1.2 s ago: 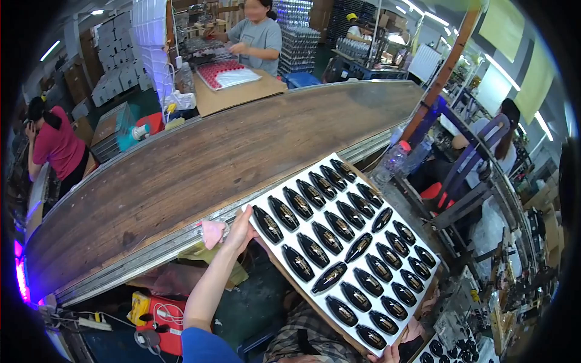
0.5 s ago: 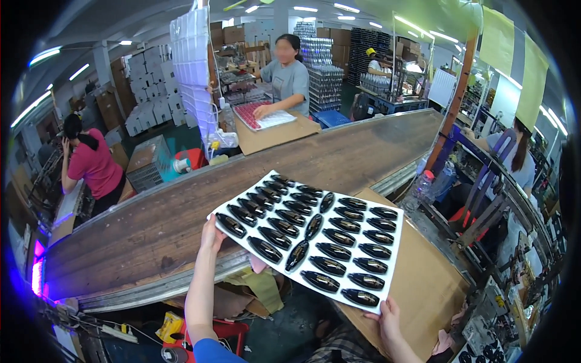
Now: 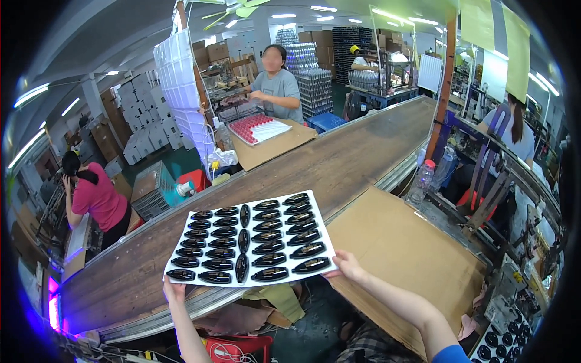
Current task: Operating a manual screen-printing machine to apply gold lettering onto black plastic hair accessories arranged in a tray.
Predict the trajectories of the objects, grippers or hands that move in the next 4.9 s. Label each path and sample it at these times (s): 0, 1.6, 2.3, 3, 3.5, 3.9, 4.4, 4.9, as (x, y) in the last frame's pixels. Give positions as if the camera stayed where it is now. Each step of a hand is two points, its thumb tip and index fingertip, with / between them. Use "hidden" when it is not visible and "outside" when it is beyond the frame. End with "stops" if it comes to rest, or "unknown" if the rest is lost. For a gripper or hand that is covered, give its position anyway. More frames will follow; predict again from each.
white tray filled with gold-lettered black pieces: (245, 240) hidden (234, 223) (242, 248) stops
right hand: (333, 256)/(328, 253) (395, 307)/(386, 306) (415, 295)/(408, 294) (420, 328)/(418, 325) (446, 324)/(434, 319) (449, 349)/(432, 351) outside unknown

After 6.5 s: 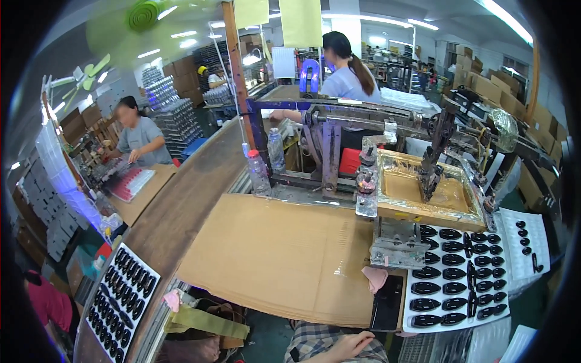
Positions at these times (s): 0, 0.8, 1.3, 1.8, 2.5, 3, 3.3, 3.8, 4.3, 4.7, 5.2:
white moulded plastic tray: hidden (534, 273) (264, 245) (224, 302) (216, 271) (220, 252) (223, 251) (255, 249) (279, 253) (269, 253) (271, 260)
black oval plastic piece: (425, 320) (425, 320) (425, 320) (425, 320) (425, 320) (425, 320) (425, 320) (425, 320) (425, 320) (422, 323) (421, 286)
left hand: (370, 340)/(373, 335) (377, 347)/(371, 312) (198, 325)/(180, 319) (167, 341)/(152, 335) (174, 339)/(169, 335) (243, 337)/(241, 334) (272, 338)/(276, 333) (282, 341)/(300, 328) (316, 292)/(315, 274) (345, 257)/(343, 242) (338, 239)/(335, 224)

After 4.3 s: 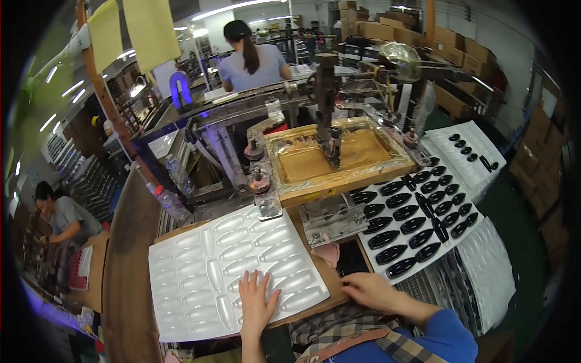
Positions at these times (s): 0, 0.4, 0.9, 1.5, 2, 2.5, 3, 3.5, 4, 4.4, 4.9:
black oval plastic piece: (400, 268) (400, 271) (379, 241) (348, 199) hidden hidden hidden (253, 194) (269, 215) hidden hidden
black oval plastic piece: (391, 254) (391, 254) (391, 254) (391, 254) (390, 256) (388, 244) (400, 198) hidden hidden hidden hidden
black oval plastic piece: (383, 240) (383, 240) (383, 240) (383, 240) (383, 240) (383, 240) (383, 240) (383, 240) (383, 240) (377, 236) (403, 201)
left hand: (279, 292)/(269, 276) (290, 246)/(281, 233) (278, 229)/(268, 217) (291, 228)/(269, 216) (291, 230)/(273, 215) (288, 235)/(272, 220) (287, 178)/(282, 169) (239, 192)/(240, 188) (252, 222)/(250, 221) (254, 226)/(252, 225) (280, 211)/(273, 202)
right hand: (348, 289)/(347, 277) (406, 279)/(404, 262) (363, 208)/(363, 186) (357, 208)/(352, 188) (397, 251)/(396, 241) (395, 251)/(396, 235) (398, 215)/(397, 186) (328, 210)/(327, 191) (375, 219)/(376, 215) (381, 244)/(380, 229) (400, 213)/(401, 191)

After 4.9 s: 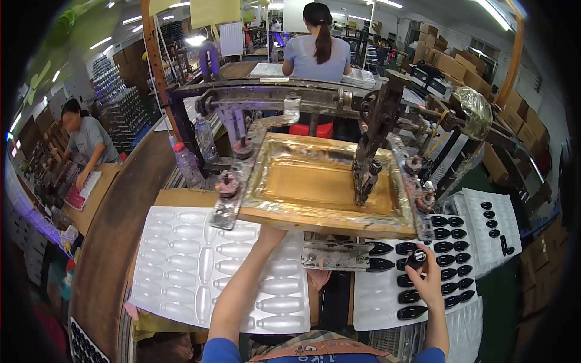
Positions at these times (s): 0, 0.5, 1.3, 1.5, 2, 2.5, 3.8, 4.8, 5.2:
black oval plastic piece: (417, 259) hidden hidden hidden hidden hidden hidden (259, 247) (276, 246)
black oval plastic piece: (379, 264) (379, 264) (379, 264) (379, 264) (369, 266) (391, 265) (430, 269) hidden hidden
left hand: (289, 217)/(286, 206) (293, 175)/(291, 163) (258, 230)/(257, 227) (257, 231)/(256, 228) (254, 231)/(253, 225) (257, 231)/(257, 224) (307, 195)/(307, 188) (236, 243)/(238, 239) (254, 242)/(254, 234)
right hand: (408, 270)/(419, 248) (370, 244)/(380, 222) (395, 248)/(396, 247) (395, 256)/(397, 261) (376, 274)/(377, 255) (381, 274)/(395, 253) (423, 269)/(433, 255) (367, 253)/(372, 232) (380, 256)/(385, 240)

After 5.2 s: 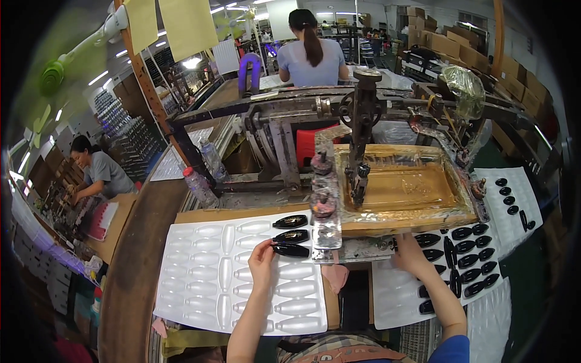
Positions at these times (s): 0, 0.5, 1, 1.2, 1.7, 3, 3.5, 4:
black oval plastic piece: hidden hidden hidden hidden (278, 258) (295, 270) stops
black oval plastic piece: hidden (399, 247) (429, 244) hidden hidden hidden hidden hidden
left hand: (270, 248)/(270, 241) (275, 244)/(271, 254) (304, 222)/(305, 212) (290, 213)/(289, 203) (253, 254)/(254, 251) (307, 203)/(309, 197) (316, 201)/(317, 196) (324, 214)/(327, 201)
right hand: (392, 248)/(396, 232) (396, 254)/(400, 237) (420, 253)/(430, 225) (397, 244)/(405, 216) (352, 249)/(354, 229) (383, 234)/(388, 212) (360, 235)/(365, 216) (376, 235)/(382, 218)

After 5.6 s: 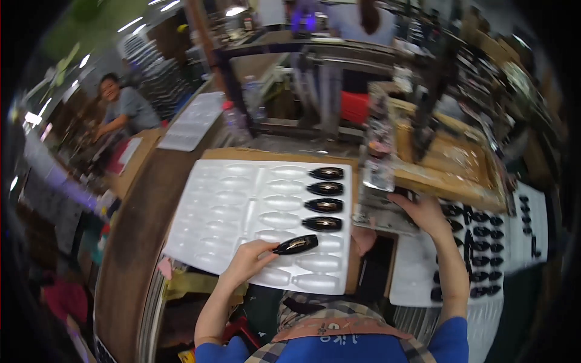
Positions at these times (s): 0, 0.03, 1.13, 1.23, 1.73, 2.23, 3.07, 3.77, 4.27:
black oval plastic piece: (296, 245) (301, 247) (323, 243) stops
black oval plastic piece: (402, 193) (400, 193) hidden hidden hidden (289, 164) (293, 167) (298, 169) (298, 169)
black oval plastic piece: hidden hidden hidden hidden (448, 214) hidden hidden (322, 161) (287, 185)
black oval plastic piece: (437, 294) (437, 294) (437, 294) (437, 294) (437, 294) (437, 294) (437, 294) (437, 294) (445, 275)
left hand: (278, 255)/(280, 243) (282, 257)/(283, 245) (329, 195)/(333, 179) (350, 183)/(352, 168) (343, 151)/(348, 147) (271, 153)/(273, 158) (286, 154)/(285, 147) (307, 145)/(309, 142) (270, 177)/(267, 181)
right hand: (394, 199)/(401, 184) (395, 200)/(402, 186) (429, 206)/(430, 195) (429, 203)/(430, 193) (441, 218)/(447, 199) (396, 211)/(402, 194) (462, 274)/(472, 261) (396, 209)/(404, 189) (445, 288)/(450, 272)

